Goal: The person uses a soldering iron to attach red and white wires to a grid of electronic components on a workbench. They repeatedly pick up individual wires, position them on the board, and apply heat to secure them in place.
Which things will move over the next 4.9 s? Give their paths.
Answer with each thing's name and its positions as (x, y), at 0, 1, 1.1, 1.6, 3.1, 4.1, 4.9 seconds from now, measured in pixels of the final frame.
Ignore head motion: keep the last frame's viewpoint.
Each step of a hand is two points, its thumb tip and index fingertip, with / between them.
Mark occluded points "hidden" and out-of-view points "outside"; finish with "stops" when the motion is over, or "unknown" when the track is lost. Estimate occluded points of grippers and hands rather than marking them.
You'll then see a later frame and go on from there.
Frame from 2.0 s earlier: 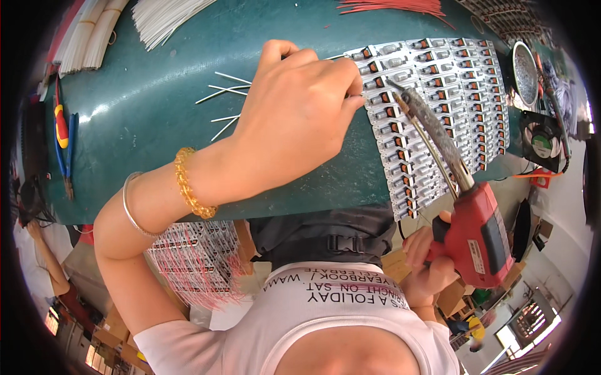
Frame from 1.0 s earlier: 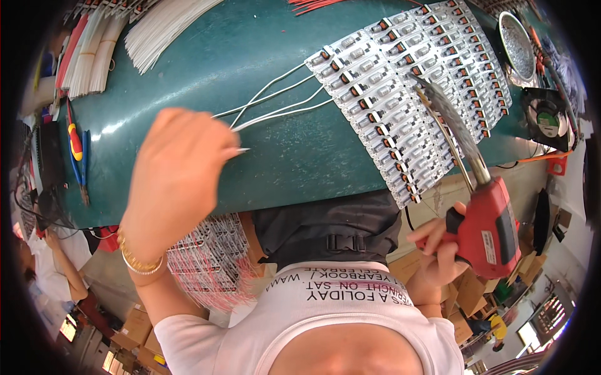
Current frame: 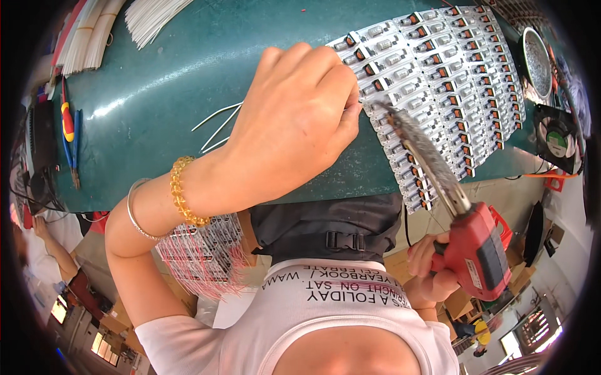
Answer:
red soldering gun: (469, 234) (477, 231) (482, 229) (482, 226) (470, 247) (468, 244) (456, 252)
single white wire: (361, 101) (361, 115) stops
bunch of white wires: hidden hidden hidden outside hidden (294, 156) (305, 161)
left hand: (343, 105)/(341, 101) (330, 74)/(330, 66) (319, 50)/(318, 39) outside unknown
right hand: (450, 266)/(437, 233) (456, 275)/(446, 214) (459, 275)/(451, 216) (463, 263)/(456, 212) (442, 310)/(439, 245) (448, 287)/(440, 230) (436, 311)/(438, 245)

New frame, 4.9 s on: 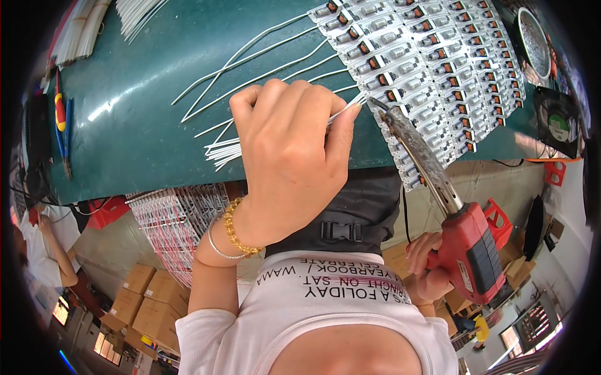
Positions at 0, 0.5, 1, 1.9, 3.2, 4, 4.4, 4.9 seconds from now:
red soldering gun: (462, 236) (474, 240) (462, 244) (475, 252) (461, 251) (471, 257) (457, 257) (466, 262)
bunch of white wires: (285, 134) (280, 132) (292, 140) (299, 154) (296, 152) (303, 162) stops
left hand: (344, 109)/(332, 116) (345, 106)/(334, 115) (353, 127)/(346, 133) (354, 143)/(346, 149) (364, 135)/(351, 145) (366, 153)/(357, 162) (364, 147)/(359, 157) (364, 146)/(360, 154)
right hand: (442, 304)/(442, 230) (454, 282)/(445, 223) (442, 294)/(437, 234) (457, 307)/(452, 231) (438, 308)/(432, 246) (449, 308)/(448, 240) (444, 309)/(441, 247) (445, 308)/(441, 241)

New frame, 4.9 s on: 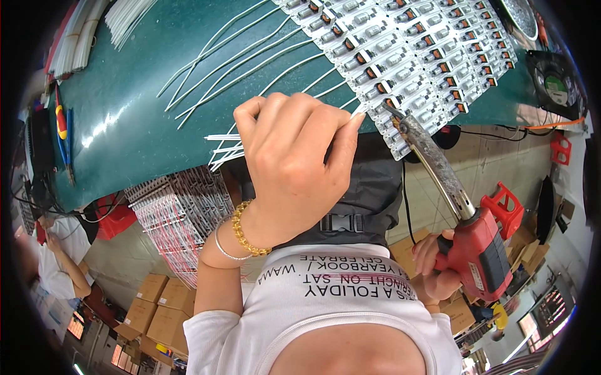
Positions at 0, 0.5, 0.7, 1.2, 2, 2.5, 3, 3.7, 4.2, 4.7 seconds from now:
red soldering gun: (474, 239) (465, 244) (469, 247) (477, 246) (478, 251) (477, 257) (469, 256) (515, 218) (579, 212) (546, 170)
bunch of white wires: (285, 134) (289, 137) (289, 137) (287, 138) (301, 145) (307, 153) (308, 155) (209, 90) (154, 10) (154, 10)
left hand: (345, 118)/(339, 124) (354, 134)/(346, 135) (355, 133)/(348, 133) (356, 138)/(350, 138) (364, 144)/(360, 144) (369, 161)/(364, 158) (371, 161)/(365, 157) (228, 63)/(222, 64) outside outside
right hand: (455, 292)/(445, 219) (454, 304)/(447, 239) (455, 306)/(447, 243) (457, 307)/(444, 248) (454, 305)/(452, 242) (459, 305)/(452, 243) (455, 304)/(446, 245) (496, 260)/(493, 194) (551, 230)/(565, 196) (530, 211)/(525, 151)

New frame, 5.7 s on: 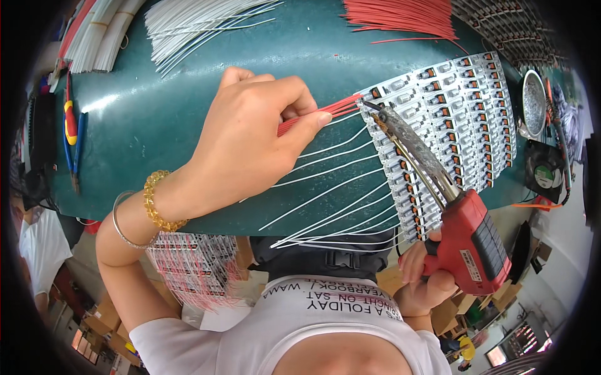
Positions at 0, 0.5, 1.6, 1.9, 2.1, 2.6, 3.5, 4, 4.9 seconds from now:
red soldering gun: (466, 227) (466, 234) (465, 241) (468, 243) (472, 246) (465, 248) (462, 248) (457, 245) (471, 260)
bunch of red wires: (305, 118) hidden (309, 133) (309, 132) (306, 108) (311, 147) (313, 151) (311, 149) (300, 169)
right hand: (443, 281)/(427, 226) (438, 288)/(436, 226) (442, 284)/(437, 238) (442, 290)/(438, 230) (451, 289)/(443, 230) (446, 297)/(436, 235) (438, 296)/(435, 244) (437, 290)/(434, 236) (454, 304)/(445, 243)

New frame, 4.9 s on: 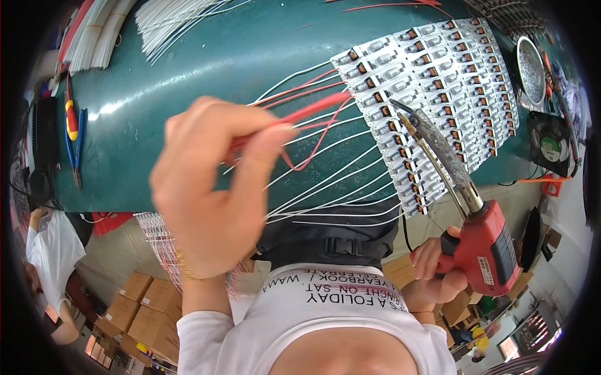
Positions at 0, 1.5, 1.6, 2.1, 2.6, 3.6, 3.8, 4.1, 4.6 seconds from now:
red soldering gun: (481, 234) (476, 233) (483, 237) (468, 244) (467, 249) (466, 253) (458, 252) (465, 256) (465, 258)
bunch of red wires: (272, 127) (301, 131) (305, 114) (307, 148) (309, 149) (312, 155) (315, 156) (312, 157) (318, 171)
left hand: (238, 115)/(235, 116) (325, 117)/(314, 121) (320, 118)/(312, 118) (334, 135)/(323, 144) (335, 137)/(323, 145) (346, 145)/(336, 157) (347, 145)/(337, 154) (348, 146)/(336, 156) (348, 164)/(337, 168)
right hand: (465, 285)/(451, 218) (458, 294)/(448, 226) (466, 289)/(454, 223) (448, 286)/(441, 233) (443, 299)/(440, 241) (428, 282)/(438, 245) (441, 294)/(438, 240) (441, 298)/(439, 239) (449, 304)/(441, 248)

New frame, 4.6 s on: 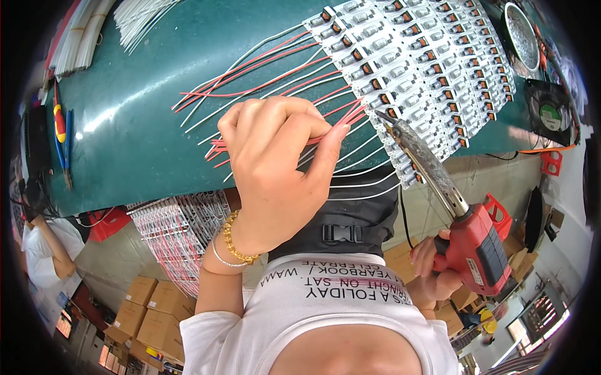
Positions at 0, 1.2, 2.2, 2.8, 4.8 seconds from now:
red soldering gun: (471, 234) (468, 241) (477, 252) (465, 249) (460, 258)
bunch of red wires: (300, 141) (310, 151) (311, 159) (316, 168) (331, 184)
left hand: (333, 132)/(320, 136) (346, 143)/(338, 151) (345, 152)/(338, 156) (346, 159)/(339, 162) (361, 178)/(358, 178)
right hand: (458, 286)/(444, 225) (456, 295)/(447, 233) (457, 296)/(447, 229) (449, 298)/(442, 240) (446, 299)/(436, 251)

